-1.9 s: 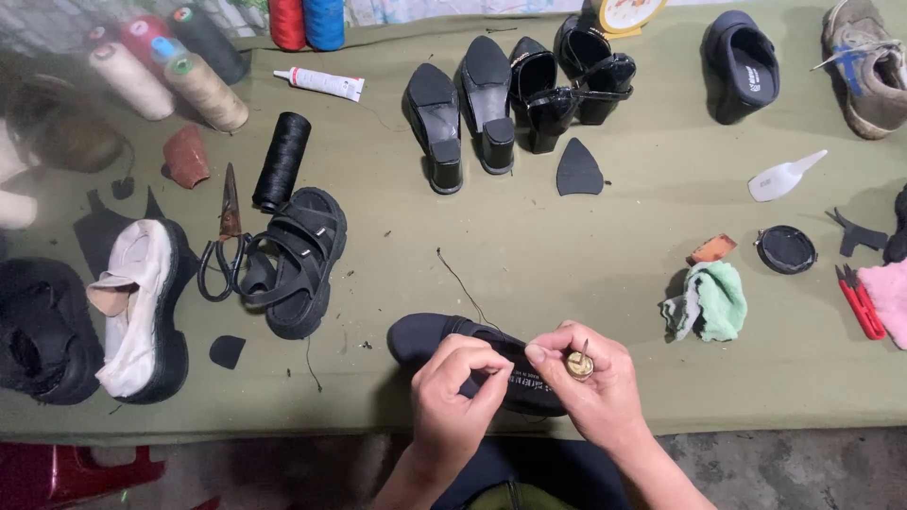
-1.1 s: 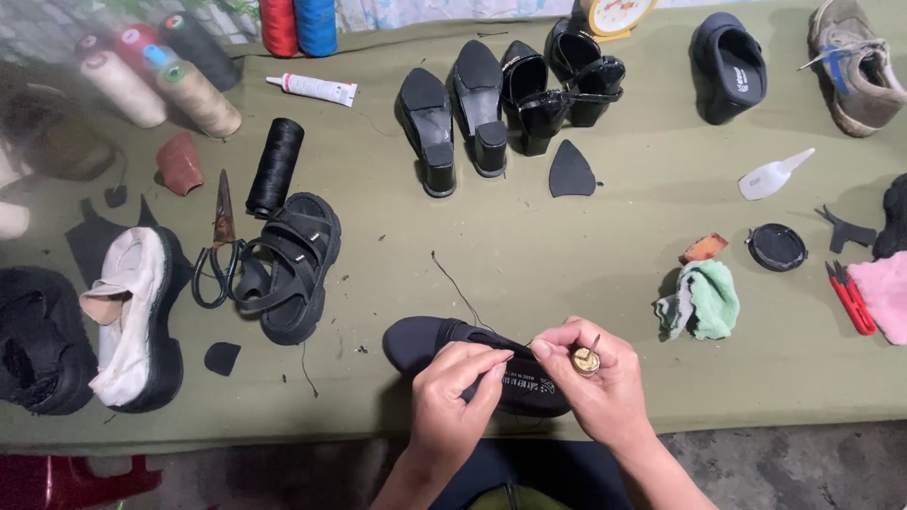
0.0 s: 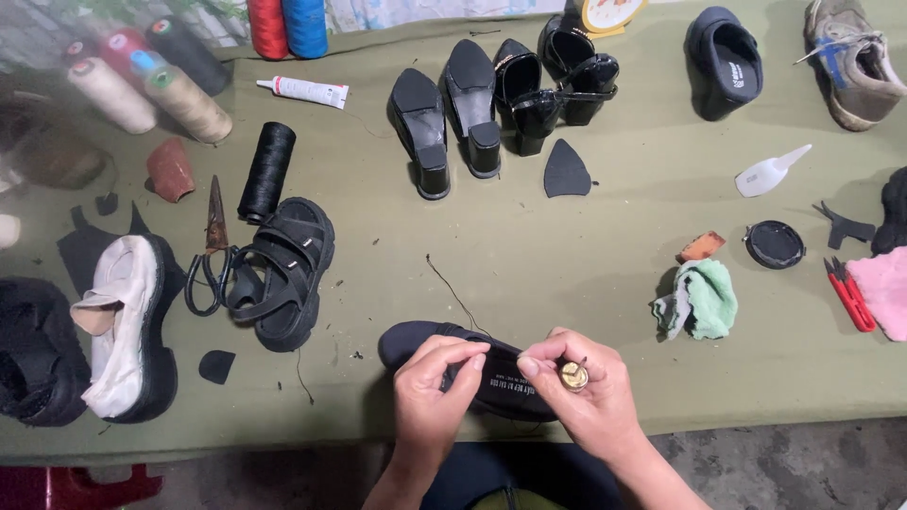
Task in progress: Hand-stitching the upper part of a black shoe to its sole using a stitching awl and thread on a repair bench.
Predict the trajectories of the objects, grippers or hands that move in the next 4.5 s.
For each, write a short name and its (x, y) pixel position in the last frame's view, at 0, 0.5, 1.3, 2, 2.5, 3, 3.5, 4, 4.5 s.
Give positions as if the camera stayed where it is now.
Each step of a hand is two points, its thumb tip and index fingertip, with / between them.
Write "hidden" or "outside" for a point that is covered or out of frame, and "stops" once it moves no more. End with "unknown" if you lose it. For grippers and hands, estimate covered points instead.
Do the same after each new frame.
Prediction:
wooden-handled stitching awl: (574, 375) (555, 387) (568, 370) (575, 368) (577, 372) (559, 360) (536, 378) (547, 373) (567, 373)
long strand of black thread: (506, 353) (494, 357) (502, 358) (503, 355) (505, 359) (494, 352) (491, 356) (495, 360) (507, 371)
left hand: (477, 356)/(489, 349) (471, 350)/(483, 346) (482, 365)/(486, 361) (474, 365)/(485, 359) (476, 367)/(481, 362) (467, 360)/(471, 357) (481, 356)/(486, 355) (477, 355)/(489, 352) (492, 364)/(504, 354)
right hand: (528, 362)/(528, 373) (511, 374)/(514, 386) (519, 364)/(520, 375) (528, 361)/(530, 373) (529, 365)/(530, 376) (520, 353)/(524, 340) (495, 377)/(486, 352) (501, 369)/(502, 376) (519, 369)/(519, 375)

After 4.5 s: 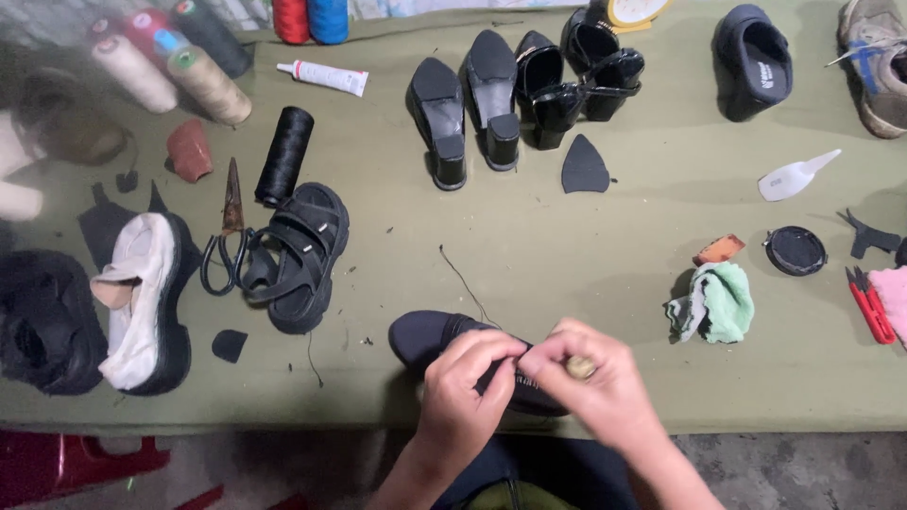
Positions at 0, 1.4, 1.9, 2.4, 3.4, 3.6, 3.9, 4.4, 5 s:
black mule shoe with gold buckle: (483, 361) (488, 355) (470, 325) (468, 329) (472, 340) stops
wooden-handled stitching awl: (580, 367) hidden hidden (837, 364) (614, 373) (602, 380) (602, 382) (607, 374) (643, 329)
long strand of black thread: (520, 361) hidden hidden (685, 366) (635, 340) (635, 340) (635, 340) (515, 316) (465, 288)
left hand: (505, 354)/(518, 345) (479, 382)/(487, 369) (483, 349)/(476, 339) (470, 357)/(471, 352) (483, 373)/(477, 362) (499, 373)/(488, 356) (522, 324)/(504, 307) (501, 283)/(507, 286) (412, 245)/(422, 239)

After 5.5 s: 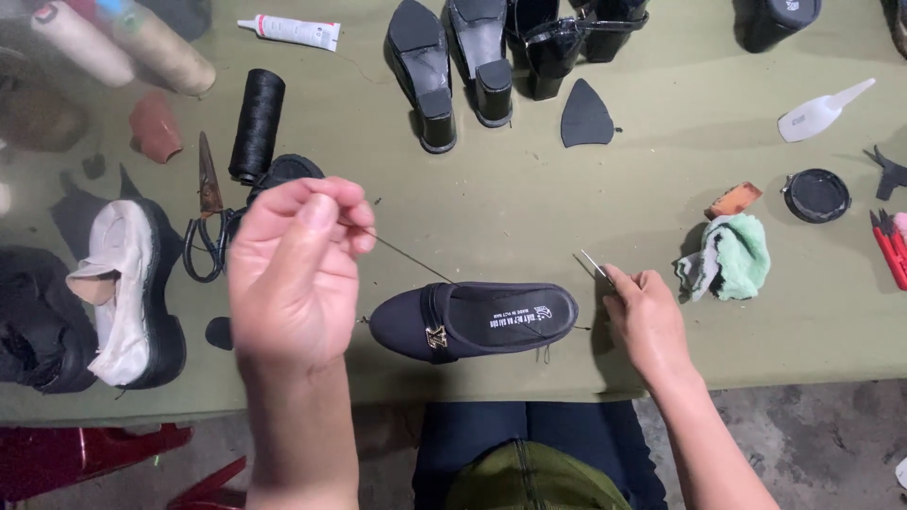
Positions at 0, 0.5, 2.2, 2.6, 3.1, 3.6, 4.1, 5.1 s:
black mule shoe with gold buckle: (475, 320) (475, 320) (475, 320) (478, 324) (472, 304) (468, 305) (471, 292) (472, 288)
long strand of black thread: (414, 259) (365, 264) hidden hidden (281, 359) (290, 352) stops
left hand: (322, 206)/(334, 192) (253, 213)/(257, 208) unknown
right hand: (613, 299)/(609, 265) (606, 292)/(608, 259) (595, 343)/(592, 303) (570, 345)/(554, 315) (564, 316)/(554, 282) (554, 323)/(546, 278) (557, 314)/(552, 286) (548, 307)/(557, 276)

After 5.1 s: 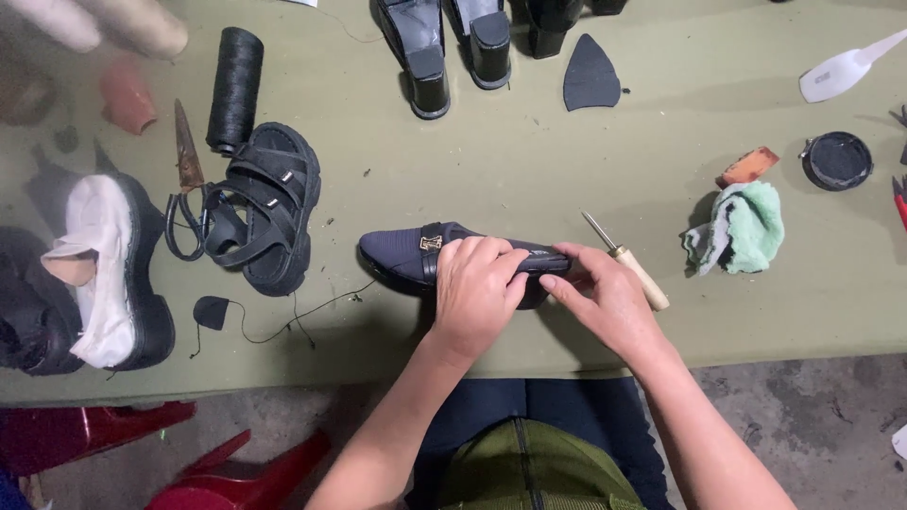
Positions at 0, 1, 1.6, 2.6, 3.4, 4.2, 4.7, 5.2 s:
black mule shoe with gold buckle: (465, 262) (462, 269) (462, 273) (460, 281) (453, 304) (463, 306) stops
red thread snips: (901, 204) (901, 204) (901, 204) outside (813, 257) (684, 293) (663, 296) (663, 313)
long strand of black thread: (283, 329) (283, 329) (283, 329) (283, 329) (283, 329) (262, 340) (266, 334) (253, 314)
left hand: (522, 274)/(522, 257) (518, 287)/(516, 274) (518, 294)/(523, 280) (522, 295)/(526, 295) (496, 358)/(496, 344) (209, 319)/(223, 297) (211, 311)/(228, 313) (201, 303)/(206, 301)
right hand: (546, 281)/(556, 248) (545, 297)/(558, 261) (545, 301)/(550, 299) outside (830, 231)/(810, 224) (697, 337)/(686, 279) (677, 343)/(669, 281) (656, 360)/(637, 304)

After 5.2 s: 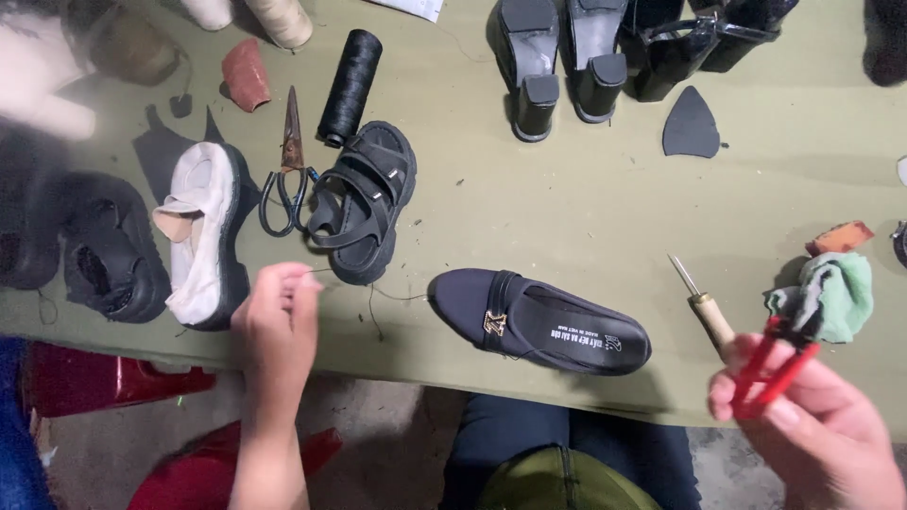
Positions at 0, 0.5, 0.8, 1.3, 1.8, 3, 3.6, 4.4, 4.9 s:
black mule shoe with gold buckle: (539, 322) (539, 322) (539, 322) (539, 322) (539, 322) (539, 322) (539, 322) (556, 308) (603, 265)
red thread snips: (775, 363) (661, 360) (626, 381) (619, 369) (616, 369) outside (899, 321) stops
long strand of black thread: (383, 293) (482, 278) (519, 254) (548, 275) (546, 276) hidden (474, 342) (453, 325) (453, 325)
left hand: (306, 276)/(309, 275) (481, 263)/(487, 253) (512, 264)/(516, 246) (543, 289)/(546, 272) (544, 285)/(544, 269) (484, 280)/(479, 256) (205, 365)/(186, 331) (458, 329)/(433, 279) (589, 346)/(545, 296)
right hand: (763, 409)/(745, 349) (659, 411)/(618, 346) (626, 378)/(586, 383) (618, 351)/(571, 367) (614, 351)/(574, 373) (892, 307)/(898, 295) (887, 326)/outside (601, 378)/(613, 295) (645, 351)/(696, 274)

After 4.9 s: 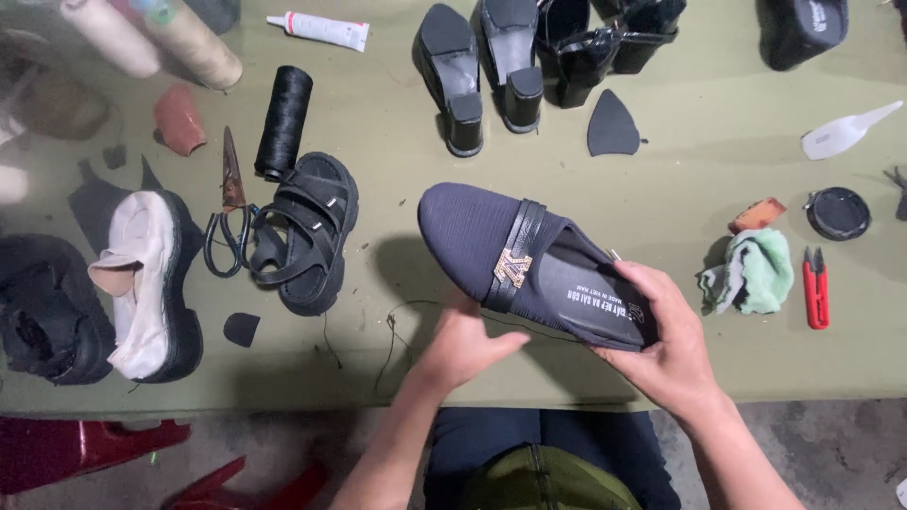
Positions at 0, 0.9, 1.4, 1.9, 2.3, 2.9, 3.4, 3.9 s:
black mule shoe with gold buckle: (536, 266) (526, 270) (519, 273) (522, 273) (525, 274) (527, 272) (533, 270) (534, 268)
wooden-handled stitching awl: (616, 256) (616, 256) (616, 256) (616, 256) (616, 256) (699, 300) (647, 341) (639, 355)
long strand of black thread: (388, 354) (441, 318) (444, 314) (453, 316) (455, 319) (425, 327) (432, 315) (431, 314)
left hand: (533, 346)/(490, 302) (485, 364)/(507, 354) (516, 373)/(533, 369) (533, 385)/(533, 395) (516, 386)/(523, 368) (545, 328)/(559, 308) (569, 302)/(575, 316) (566, 300)/(569, 307)
right hand: (584, 344)/(616, 266) (579, 316)/(575, 255) (567, 324)/(565, 254) (610, 316)/(582, 264) (717, 310)/(729, 277) (679, 322)/(687, 294) (639, 367)/(628, 347) (630, 377)/(616, 360)

